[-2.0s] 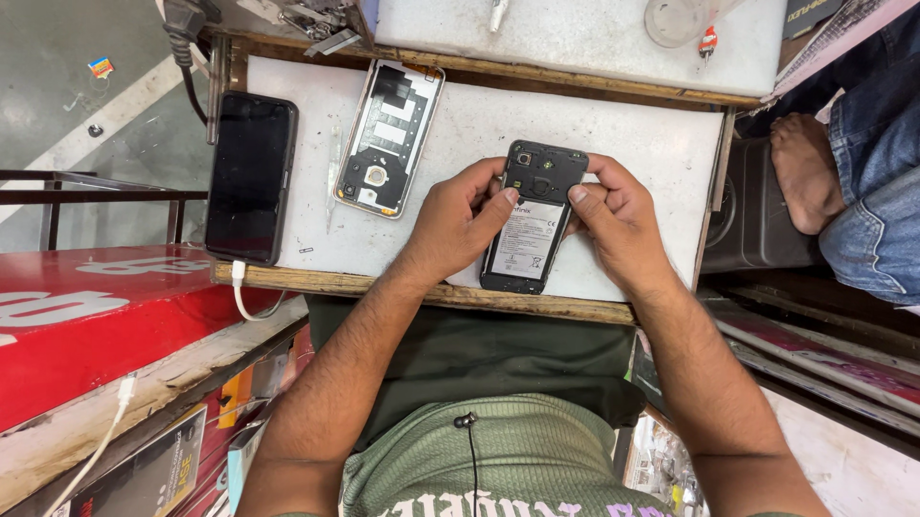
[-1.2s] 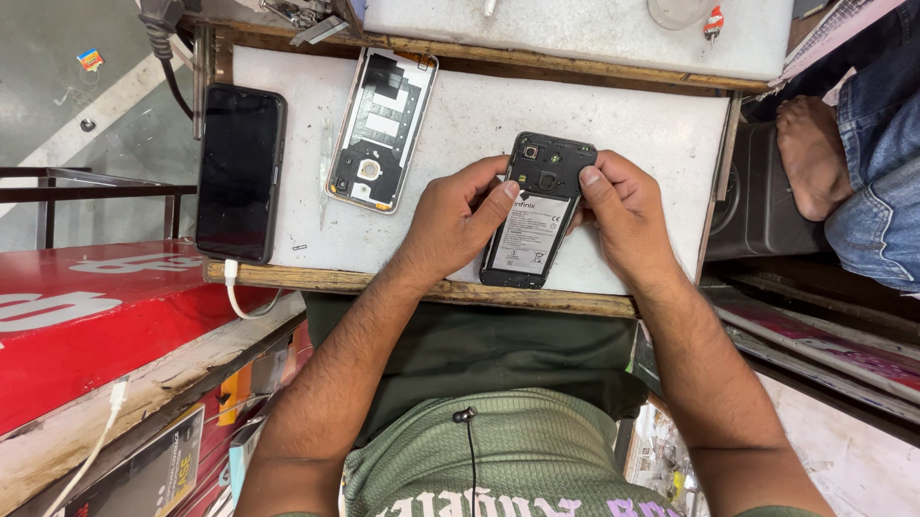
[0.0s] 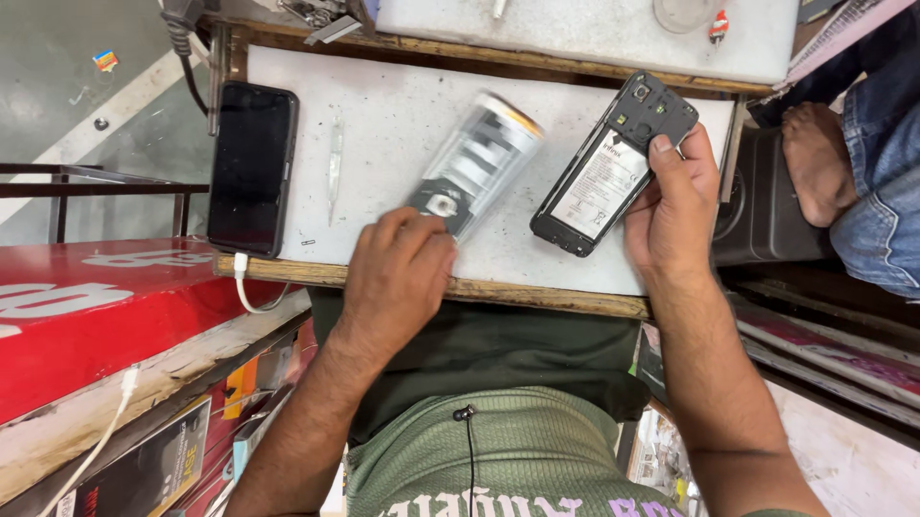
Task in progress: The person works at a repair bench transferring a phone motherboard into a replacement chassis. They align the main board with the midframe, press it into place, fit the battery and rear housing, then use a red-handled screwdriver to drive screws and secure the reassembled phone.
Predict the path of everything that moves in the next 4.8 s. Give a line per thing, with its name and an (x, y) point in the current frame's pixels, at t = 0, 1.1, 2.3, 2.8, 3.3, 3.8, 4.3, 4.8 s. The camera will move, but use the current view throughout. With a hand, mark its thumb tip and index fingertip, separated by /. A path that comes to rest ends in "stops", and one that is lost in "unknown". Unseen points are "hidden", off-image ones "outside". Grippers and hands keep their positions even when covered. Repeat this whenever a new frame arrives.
black phone chassis with battery: (615, 164) (545, 218) (545, 217) (551, 265) (553, 229) (560, 213) (524, 241) (477, 273)
left hand: (448, 254)/(444, 239) (518, 246)/(525, 208) (515, 247)/(525, 230) (545, 272)/(562, 282) (533, 245)/(553, 238) (522, 248)/(546, 247) (488, 215)/(508, 223) (459, 240)/(469, 252)
right hand: (659, 138)/(660, 111) (585, 187)/(564, 165) (561, 226)/(543, 206) (569, 259)/(540, 245) (569, 229)/(545, 236) (555, 267)/(531, 238) (531, 293)/(509, 263) (528, 232)/(509, 246)

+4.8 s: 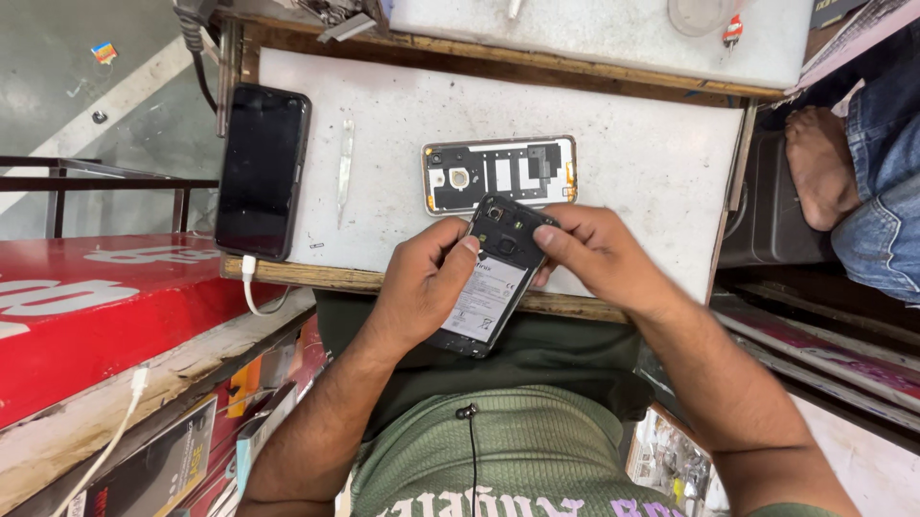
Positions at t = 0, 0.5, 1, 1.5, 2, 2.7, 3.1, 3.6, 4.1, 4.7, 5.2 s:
black phone chassis with battery: (490, 277) (449, 325) (404, 267) (414, 241) (422, 247) (430, 234) (523, 159) (497, 192) (496, 191) (432, 183) (429, 190)
silver phone rear housing: (500, 174) (500, 174) (501, 182) (540, 189) (527, 200) (503, 188) (530, 192) hidden hidden (508, 202) (521, 233)
left hand: (473, 244)/(482, 255) (450, 287)/(458, 280) (378, 237)/(395, 221) (383, 221)/(400, 203) (389, 216)/(414, 206) (413, 200)/(428, 180) (514, 184)/(528, 145) (532, 206)/(548, 169) (533, 193)/(545, 152) (434, 137)/(444, 111) (435, 141)/(454, 123)
right hand: (542, 236)/(522, 249) (523, 270)/(498, 251) (505, 201)/(500, 132) (552, 215)/(599, 143) (574, 251)/(550, 195) (547, 205)/(561, 133) (597, 172)/(599, 112) (595, 181)/(583, 118) (585, 188)/(578, 120) (574, 185)/(564, 134) (591, 174)/(580, 137)

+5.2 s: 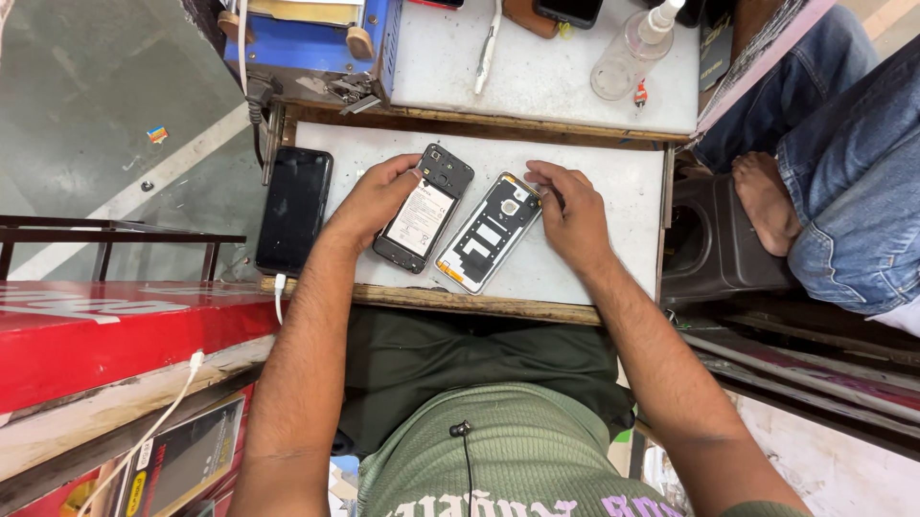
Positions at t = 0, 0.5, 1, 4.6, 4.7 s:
silver phone rear housing: (490, 231) (499, 233) (501, 237) (479, 215) (479, 215)
right hand: (545, 192)/(533, 164) (555, 191)/(539, 167) (550, 192)/(539, 170) outside (526, 129)/(502, 92)

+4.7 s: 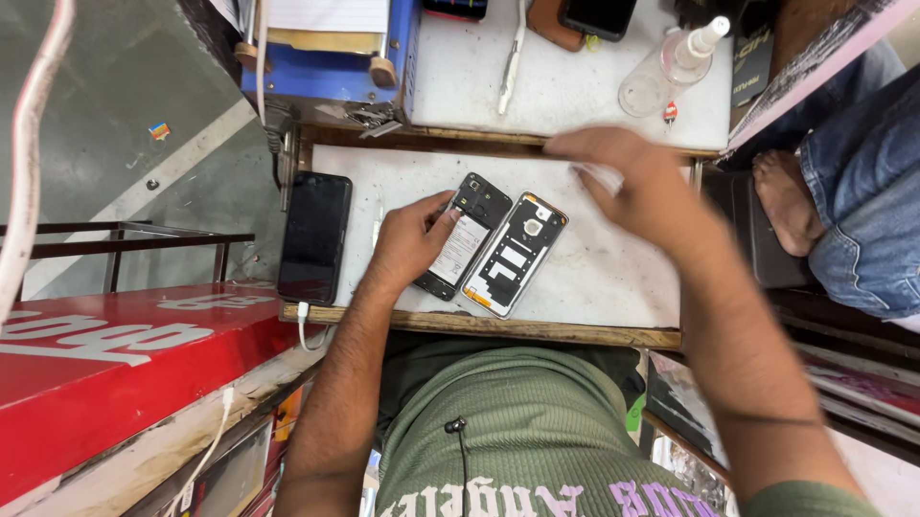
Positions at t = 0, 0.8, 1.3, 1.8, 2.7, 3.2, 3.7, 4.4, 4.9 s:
black phone chassis with battery: (460, 237) (465, 235) (485, 275) stops
silver phone rear housing: (515, 254) (574, 223) (557, 211) stops
metal tweezers: (377, 227) (377, 227) (377, 227) (379, 229) (409, 234) (493, 254) (513, 254) (488, 256) (490, 283)
left hand: (458, 214)/(456, 191) (466, 286)/(462, 230) (457, 305)/(490, 275) (391, 253)/(367, 220) (414, 242)/(415, 243) (511, 254)/(509, 248) (524, 249)/(520, 247) (506, 267)/(503, 263) (506, 290)/(501, 285)
right hand: (570, 173)/(548, 140) (607, 247)/(614, 236) (585, 249)/(595, 239) (527, 305)/(528, 267) (526, 301)/(527, 273) (524, 301)/(526, 273) (527, 299)/(531, 273) (536, 299)/(539, 272) (528, 300)/(536, 273)

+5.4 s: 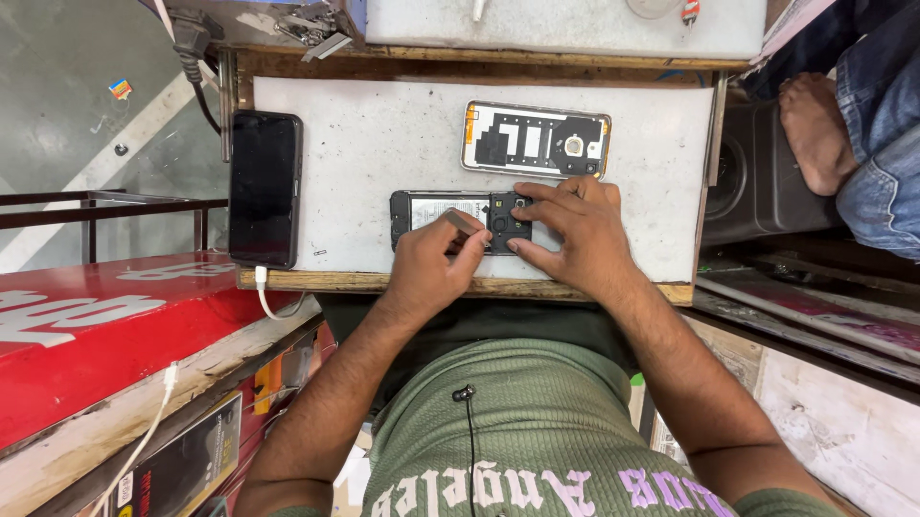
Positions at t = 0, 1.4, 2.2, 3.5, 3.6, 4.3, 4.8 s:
metal tweezers: (464, 224) (338, 168) stops
left hand: (482, 235)/(478, 230) (321, 28)/outside (310, 35)/(293, 22) (298, 27)/(269, 6) (289, 21)/(273, 8) (325, 58)/(312, 46) (482, 116)/(471, 84)
right hand: (514, 248)/(520, 219) (524, 228)/(520, 210) (521, 226)/(517, 206) (520, 225)/(516, 209) (520, 226)/(516, 210) (521, 223)/(518, 207) (558, 198)/(555, 183)

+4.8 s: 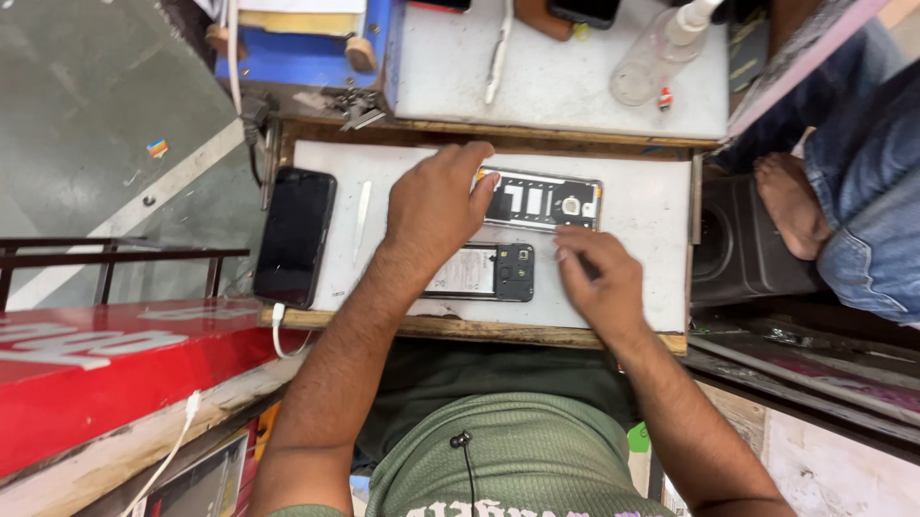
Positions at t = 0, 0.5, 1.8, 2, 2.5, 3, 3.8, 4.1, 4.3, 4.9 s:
red-handled screwdriver: (664, 99) (670, 96) (363, 119) (366, 121) (388, 126) (413, 159) (374, 171) (340, 127) (365, 119) (385, 117)
left hand: (494, 180)/(485, 153) (462, 264)/(460, 252) (372, 111)/(358, 93) (367, 107)/(356, 93) (385, 90)/(363, 81) (420, 160)/(406, 150) (393, 177)/(376, 153) (360, 123)/(345, 109) (371, 104)/(355, 90) (378, 88)/(356, 72)
right hand: (561, 253)/(558, 239) (665, 97)/(693, 67) (562, 244)/(563, 226) (561, 244)/(560, 227) (563, 245)/(560, 229) (569, 245)/(565, 230) (556, 247)/(546, 239) (546, 251)/(534, 245) stops

